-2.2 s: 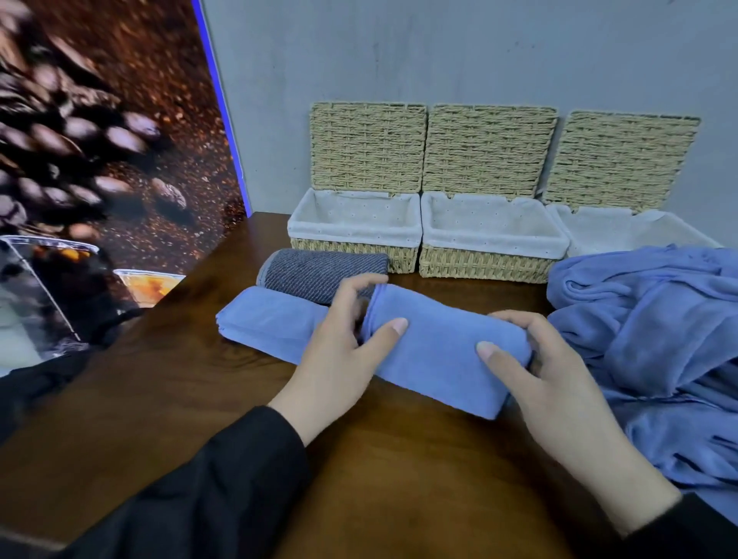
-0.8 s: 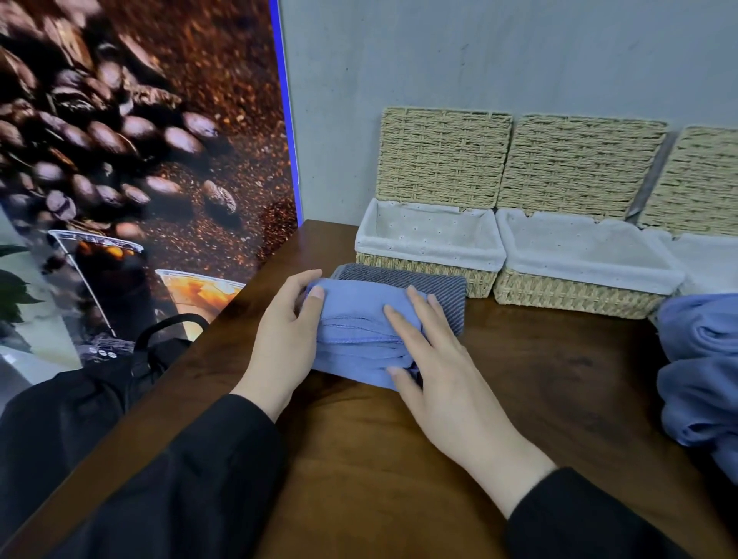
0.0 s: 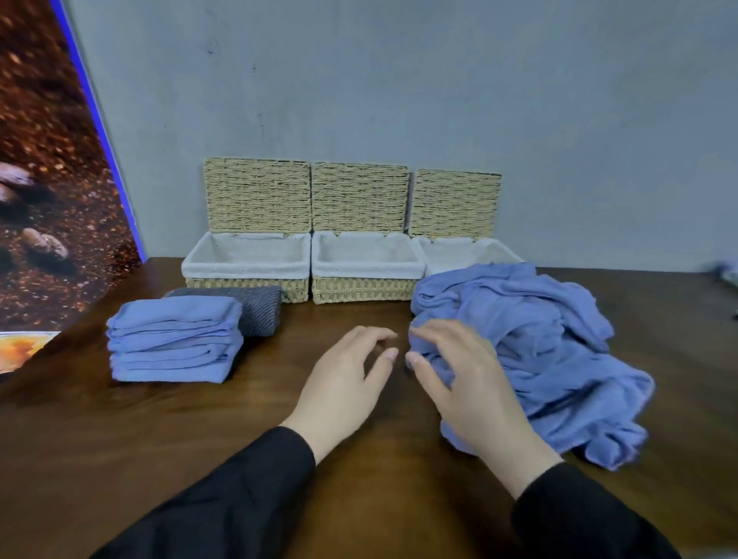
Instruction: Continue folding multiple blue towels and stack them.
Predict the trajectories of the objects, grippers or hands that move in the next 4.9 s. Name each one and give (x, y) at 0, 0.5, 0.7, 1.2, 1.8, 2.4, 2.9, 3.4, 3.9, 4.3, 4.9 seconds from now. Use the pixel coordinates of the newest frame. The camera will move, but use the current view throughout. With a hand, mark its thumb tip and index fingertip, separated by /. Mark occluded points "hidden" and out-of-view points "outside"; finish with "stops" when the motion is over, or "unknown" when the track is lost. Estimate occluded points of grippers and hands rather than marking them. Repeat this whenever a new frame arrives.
blue Yoga Fitness towel: (519, 317) (494, 326) (496, 313) (353, 266) (350, 357) (334, 345) (321, 329) (348, 321) (352, 325) (359, 325) (357, 299)
left hand: (393, 347)/(395, 330) (497, 302)/(491, 279) (501, 281)/(491, 249) (312, 176)/(319, 176) (343, 321)/(342, 319) (310, 277)/(323, 295) (267, 227)/(282, 249) (266, 188)/(259, 221) (287, 231)/(278, 200) (265, 227)/(266, 244) (285, 197)/(276, 181)
right hand: (413, 354)/(412, 334) (539, 301)/(547, 286) (555, 266)/(560, 280) (364, 225)/(368, 198) (349, 330)/(354, 295) (336, 330)/(346, 329) (331, 324)/(345, 293) (384, 266)/(374, 268) (384, 310)/(380, 266) (421, 284)/(409, 285) (398, 216)/(401, 200)

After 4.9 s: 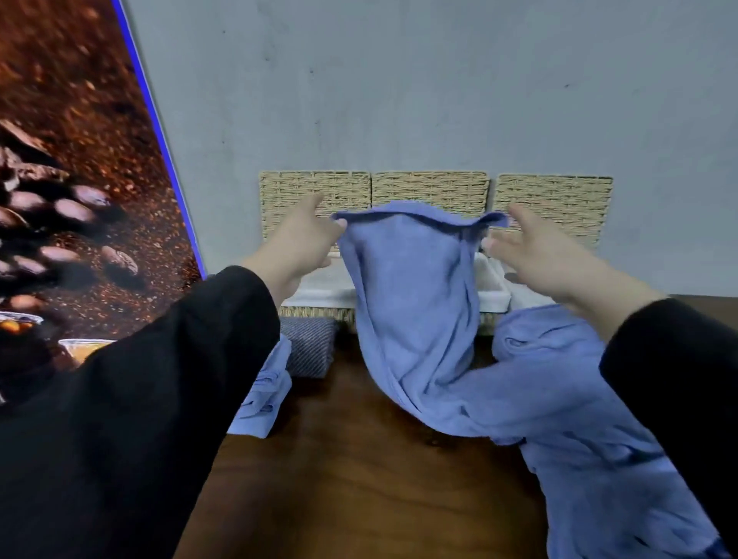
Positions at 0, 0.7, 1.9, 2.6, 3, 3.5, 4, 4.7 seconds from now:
blue Yoga Fitness towel: (421, 328) (424, 333) (407, 386) (410, 372) (399, 357) (412, 363) (420, 387) (437, 330)
left hand: (342, 218)/(331, 198) (361, 315)/(364, 321) (356, 385)/(370, 373) (407, 395)/(405, 411) (409, 411)/(418, 381) (418, 385)/(431, 377) (331, 349)/(327, 366) (292, 234)/(293, 257)
right hand: (482, 239)/(485, 218) (430, 325)/(454, 337) (435, 481)/(429, 454) (449, 382)/(452, 386) (426, 413)/(430, 423) (409, 434)/(431, 449) (557, 362)/(539, 360) (599, 284)/(569, 302)

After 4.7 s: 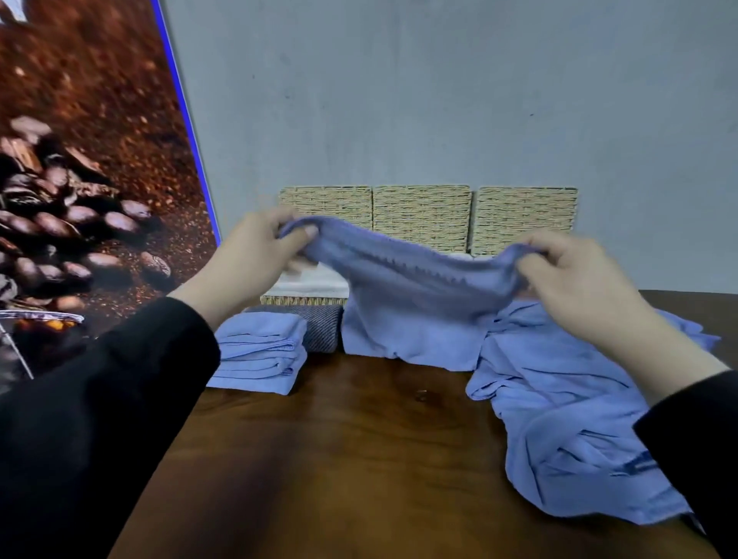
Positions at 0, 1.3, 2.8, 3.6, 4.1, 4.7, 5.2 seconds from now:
blue Yoga Fitness towel: (415, 294) (398, 383) (411, 384) (401, 405) (395, 396) (390, 404) (400, 387)
left hand: (312, 227)/(313, 244) (317, 423)/(299, 454) (361, 321)/(366, 309) (386, 349)/(382, 353) (394, 343)/(389, 350) (379, 323)/(373, 332) (329, 286)/(322, 299)
right hand: (527, 258)/(506, 271) (476, 451)/(505, 476) (392, 272)/(399, 278) (411, 362)/(412, 324) (390, 367)/(383, 350) (393, 359)/(398, 337) (478, 333)/(492, 329)

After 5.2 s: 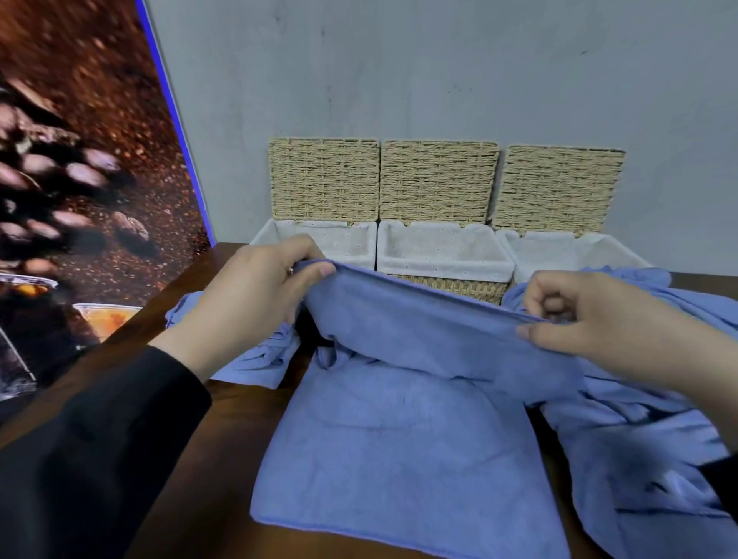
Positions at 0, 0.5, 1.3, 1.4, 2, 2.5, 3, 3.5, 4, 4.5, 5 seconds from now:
blue Yoga Fitness towel: (415, 398) (419, 349) (408, 433) (409, 435) (406, 438) (373, 429) (362, 444) (347, 431) (337, 399) (349, 370) (390, 364)
left hand: (327, 265)/(319, 282) (300, 176)/(315, 180) (297, 500)/(273, 509) (290, 509)/(268, 521) (272, 510)/(261, 525) (416, 491)/(416, 510) (287, 402)/(300, 418) (222, 344)/(237, 377) (139, 259)/(159, 306) (91, 180)/(115, 248) (117, 174)/(166, 219)
right hand: (515, 331)/(536, 328) (578, 175)/(561, 185) (503, 539)/(505, 547) (508, 545)/(507, 555) outside/(538, 549) (445, 536)/(436, 497) (436, 490)/(469, 493) (505, 465)/(508, 469) (546, 409)/(508, 403) (602, 301)/(656, 335) (693, 199)/(700, 234)

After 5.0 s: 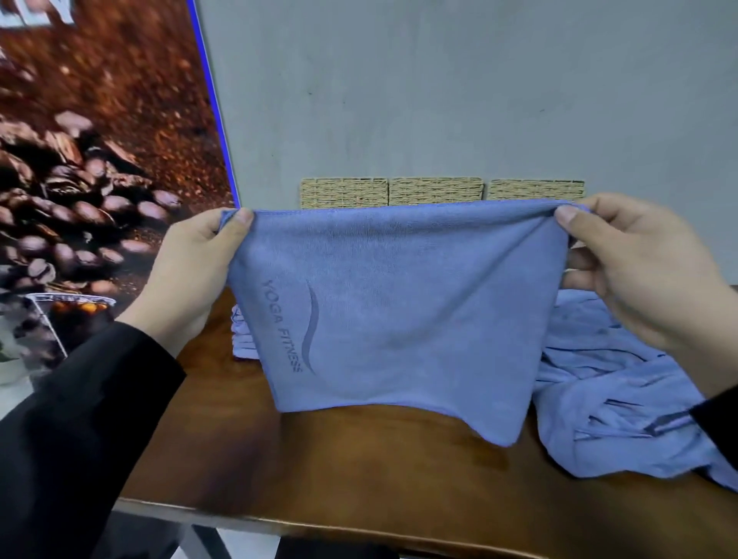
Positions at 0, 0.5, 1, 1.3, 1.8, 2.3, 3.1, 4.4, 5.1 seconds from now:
blue Yoga Fitness towel: (398, 311) (415, 375) (408, 412) (405, 412) (412, 409) (410, 390) (401, 405) (402, 389) (417, 388)
left hand: (246, 206)/(260, 233) (304, 244)/(286, 263) (403, 414)/(403, 381) (393, 439)/(389, 430) (388, 443)/(391, 429) (336, 424)/(348, 421) (320, 407)/(309, 420) (381, 387)/(390, 376) (401, 371)/(408, 353)
right hand: (556, 211)/(556, 228) (541, 225)/(537, 213) (425, 423)/(412, 391) (423, 474)/(425, 462) (420, 497)/(425, 478) (469, 461)/(447, 443) (476, 390)/(474, 394) (420, 384)/(422, 390) (422, 373)/(417, 350)

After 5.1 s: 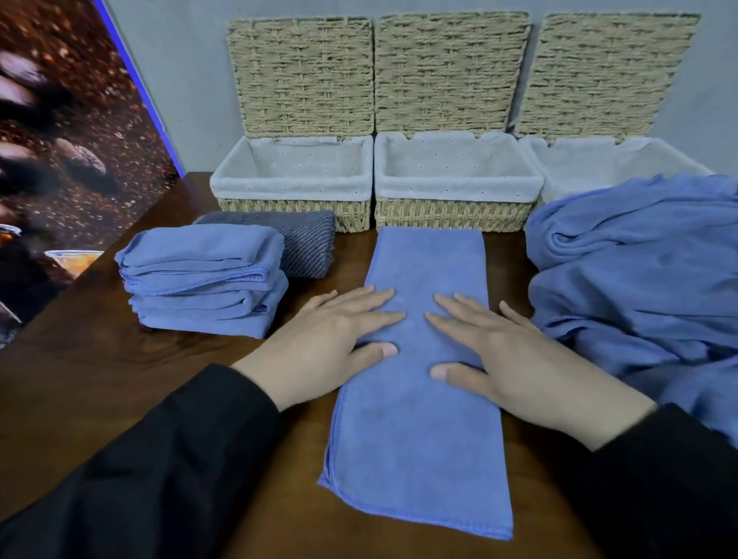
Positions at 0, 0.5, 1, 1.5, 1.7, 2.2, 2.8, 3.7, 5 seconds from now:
blue Yoga Fitness towel: (421, 369) (422, 369) (422, 361) (424, 341) (426, 374) (426, 330) (422, 335) (423, 326) (426, 318)
left hand: (397, 348)/(407, 310) (384, 383)/(397, 334) (390, 383)/(403, 342) (389, 387)/(396, 392) (384, 398)/(411, 393) (388, 274)/(383, 251) (401, 323)/(405, 277) (387, 327)/(376, 320) (392, 330)/(380, 296)
right hand: (433, 361)/(420, 307) (448, 412)/(432, 405) (473, 461)/(446, 431) (490, 374)/(488, 419) (500, 376)/(468, 381) (471, 276)/(485, 253) (451, 318)/(446, 274) (457, 355)/(464, 342) (448, 331)/(465, 291)

